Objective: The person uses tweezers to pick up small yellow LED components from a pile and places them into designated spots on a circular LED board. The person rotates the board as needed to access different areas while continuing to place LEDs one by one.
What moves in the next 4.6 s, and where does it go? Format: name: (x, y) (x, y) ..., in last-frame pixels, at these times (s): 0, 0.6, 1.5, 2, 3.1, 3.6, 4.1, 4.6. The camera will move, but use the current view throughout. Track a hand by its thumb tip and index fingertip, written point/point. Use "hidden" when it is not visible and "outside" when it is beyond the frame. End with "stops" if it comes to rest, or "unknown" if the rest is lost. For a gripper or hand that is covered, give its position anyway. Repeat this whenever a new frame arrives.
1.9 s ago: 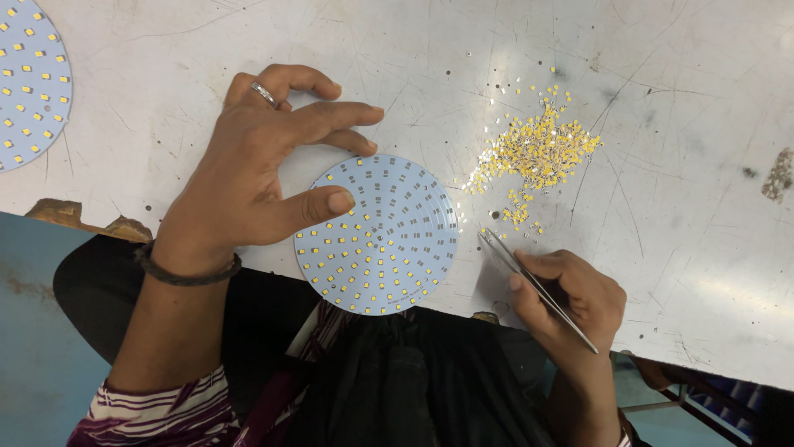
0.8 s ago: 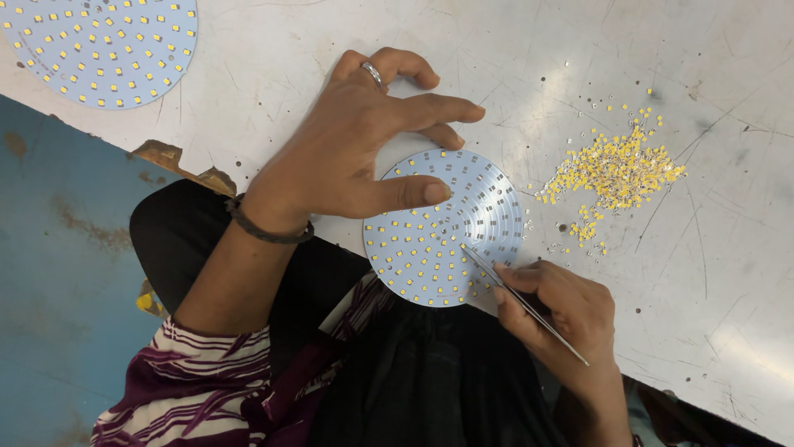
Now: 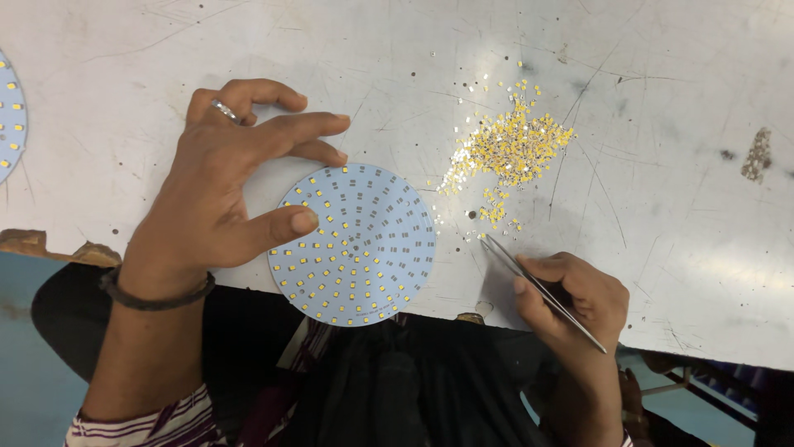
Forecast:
metal tweezers: (543, 294) (538, 300) (441, 343) (515, 322) (532, 305) (460, 336) (566, 289) (561, 279)
round pale blue LED board: (352, 245) (351, 246) (326, 252) (339, 246) (344, 244) (334, 247) (349, 240) (361, 236)
left hand: (327, 224)/(339, 123) (329, 226)/(340, 127) (317, 229)/(319, 125) (318, 219)/(327, 121) (322, 217)/(332, 118) (319, 224)/(324, 128) (322, 211)/(334, 120) (330, 208)/(337, 118)
right hand: (518, 277)/(527, 264) (507, 281)/(522, 270) (413, 323)/(427, 314) (485, 288)/(494, 285) (494, 287)/(510, 278) (427, 320)/(444, 310) (545, 264)/(551, 256) (535, 262)/(546, 250)

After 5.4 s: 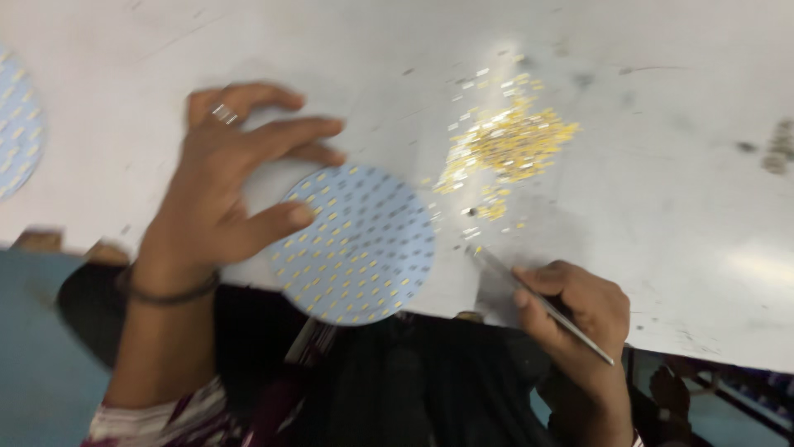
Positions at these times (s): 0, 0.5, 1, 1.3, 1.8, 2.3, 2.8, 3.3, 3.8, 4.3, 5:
metal tweezers: (547, 307) (483, 328) (579, 285) (561, 283) (562, 285) (511, 326) (463, 350) (580, 254) (550, 303) (530, 296) (455, 328)
round pale blue LED board: (351, 245) (334, 245) (348, 238) (351, 234) (354, 233) (342, 241) (331, 246) (341, 240) (345, 245) (347, 251) (326, 248)
left hand: (325, 212)/(335, 119) (318, 215)/(321, 125) (321, 209)/(333, 116) (321, 205)/(333, 115) (322, 206)/(331, 117) (321, 210)/(324, 122) (319, 220)/(321, 129) (324, 222)/(327, 116) (295, 260)/(270, 156) (318, 252)/(304, 151) (315, 250)/(298, 141)
right hand: (511, 285)/(524, 273) (450, 313)/(468, 307) (551, 265)/(560, 255) (533, 266)/(546, 256) (533, 264)/(547, 257) (477, 312)/(488, 299) (438, 326)/(452, 323) (558, 230)/(567, 221) (515, 279)/(525, 272) (501, 276)/(513, 267) (428, 308)/(443, 304)

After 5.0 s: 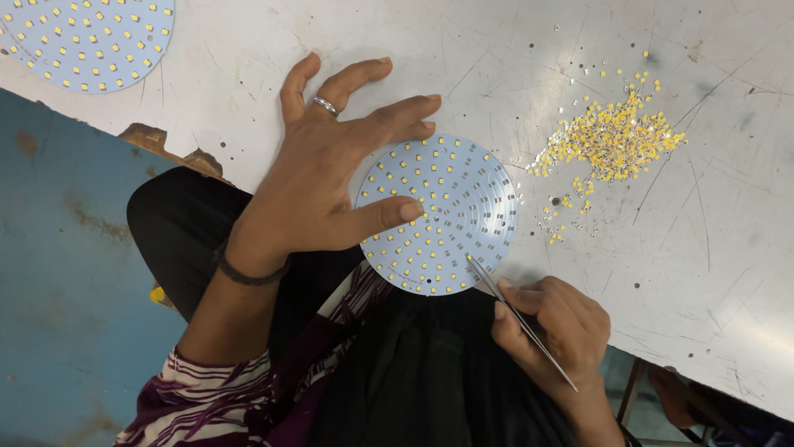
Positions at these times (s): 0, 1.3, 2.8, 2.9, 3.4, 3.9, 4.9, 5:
metal tweezers: (522, 323) (609, 287) (588, 283) (586, 284) (524, 317) (506, 314) (597, 310) (579, 324)
round pale blue LED board: (435, 215) (456, 212) (450, 211) (451, 211) (440, 210) (434, 213) (451, 210) (446, 209)
left hand: (427, 215)/(432, 102) (438, 210)/(441, 117) (434, 208)/(438, 116) (435, 209)/(439, 117) (430, 209)/(434, 109) (427, 213)/(431, 112) (437, 202)/(441, 109) (433, 200)/(436, 106)
right hand: (496, 297)/(515, 297) (586, 261)/(600, 253) (564, 259)/(583, 250) (562, 259)/(579, 249) (500, 294)/(515, 289) (481, 290)/(497, 285) (575, 285)/(590, 281) (547, 292)/(565, 291)

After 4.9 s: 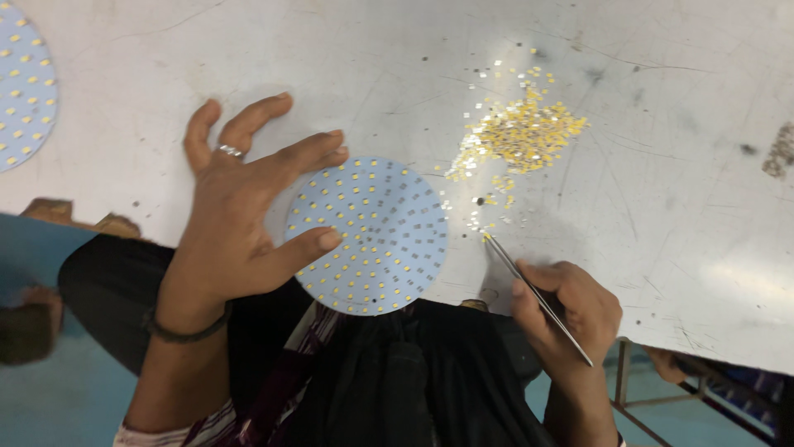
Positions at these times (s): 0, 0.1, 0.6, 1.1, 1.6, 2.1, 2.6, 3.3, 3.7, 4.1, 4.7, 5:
metal tweezers: (540, 300) (522, 319) (422, 331) (542, 297) (519, 316) (451, 330) (528, 299) (524, 302) (465, 335) (483, 323) (559, 279) (551, 275)
round pale blue LED board: (366, 236) (361, 235) (340, 237) (365, 236) (367, 235) (355, 237) (369, 233) (366, 235) (354, 238) (355, 238) (370, 235) (375, 235)
left hand: (347, 232)/(337, 136) (343, 231)/(331, 134) (336, 237)/(320, 136) (339, 225)/(326, 132) (335, 221)/(322, 130) (329, 220)/(317, 130) (336, 219)/(323, 132) (337, 220)/(322, 130) (327, 221)/(315, 132) (328, 224)/(319, 131) (340, 227)/(325, 135) (341, 226)/(325, 141)
right hand: (515, 280)/(529, 273) (488, 293)/(505, 288) (401, 308)/(418, 306) (518, 272)/(530, 268) (487, 290)/(504, 286) (427, 308)/(443, 308) (505, 275)/(522, 270) (499, 278)/(516, 275) (437, 311)/(454, 308) (453, 307)/(465, 298) (532, 260)/(543, 251) (523, 259)/(536, 249)

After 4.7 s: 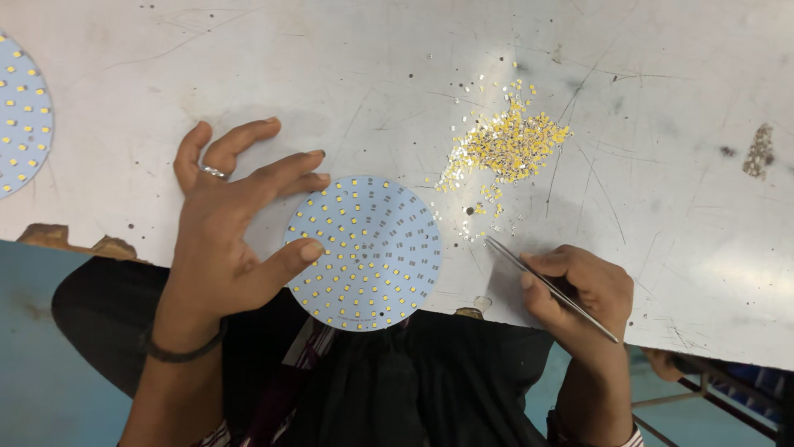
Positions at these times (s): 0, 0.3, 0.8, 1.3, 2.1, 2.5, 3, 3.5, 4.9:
metal tweezers: (552, 289) (544, 285) (519, 329) (503, 320) (548, 264) (546, 271) (476, 348) (555, 284) (498, 305)
right hand: (525, 271)/(536, 262) (516, 271)/(529, 260) (486, 314)/(496, 300) (477, 310)/(489, 298) (518, 250)/(532, 239) (518, 256)/(529, 243) (449, 325)/(465, 325) (516, 265)/(525, 254) (466, 299)/(477, 286)

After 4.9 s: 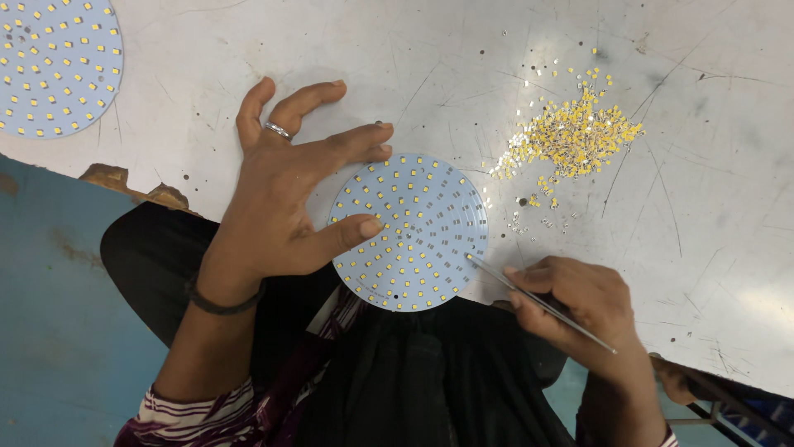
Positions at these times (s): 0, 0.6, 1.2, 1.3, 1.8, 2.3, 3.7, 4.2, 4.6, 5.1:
metal tweezers: (542, 304) (619, 281) (615, 259) (610, 258) (565, 291) (510, 297) (603, 256) (595, 270) (473, 287) (579, 271)
round pale blue LED board: (408, 232) (412, 230) (420, 227) (419, 227) (410, 221) (399, 225) (420, 222) (406, 224) (382, 226) (398, 222)
left hand: (385, 224)/(387, 131) (388, 219)/(384, 124) (389, 216)/(384, 128) (390, 215)/(383, 129) (386, 212)/(385, 114) (384, 216)/(383, 119) (388, 211)/(382, 125) (386, 217)/(385, 124) (376, 218)/(373, 118) (381, 210)/(379, 116)
right hand: (508, 294)/(521, 281) (578, 255)/(585, 245) (583, 238)/(597, 230) (581, 240)/(597, 231) (529, 276)/(539, 262) (481, 288)/(492, 274) (580, 239)/(593, 225) (559, 249)/(568, 235) (448, 271)/(459, 261) (549, 244)/(556, 233)

